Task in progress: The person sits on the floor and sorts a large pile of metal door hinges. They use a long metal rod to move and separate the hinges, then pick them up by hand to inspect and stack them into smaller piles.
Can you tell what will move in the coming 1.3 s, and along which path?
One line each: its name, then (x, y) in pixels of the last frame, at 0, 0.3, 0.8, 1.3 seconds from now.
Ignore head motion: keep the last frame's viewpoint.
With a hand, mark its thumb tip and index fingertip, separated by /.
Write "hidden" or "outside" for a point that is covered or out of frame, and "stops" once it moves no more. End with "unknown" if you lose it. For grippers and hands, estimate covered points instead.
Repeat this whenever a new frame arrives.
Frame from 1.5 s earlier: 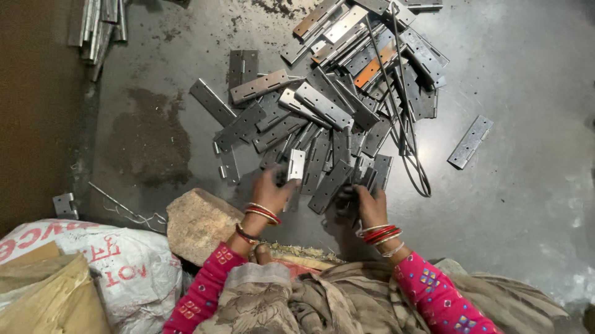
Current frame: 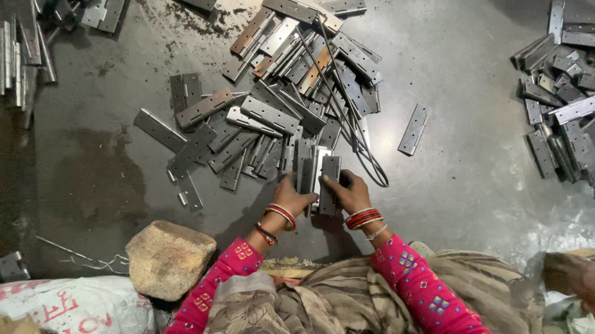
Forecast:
stack of metal hinges: (321, 181) (311, 181) (307, 190) (300, 197)
left hand: (313, 196)/(292, 173) (312, 198)/(303, 184) (305, 207)/(290, 188) (305, 214)/(294, 195)
right hand: (325, 178)/(331, 178) (320, 182)/(326, 176) (311, 191)/(321, 182) (302, 198)/(304, 189)

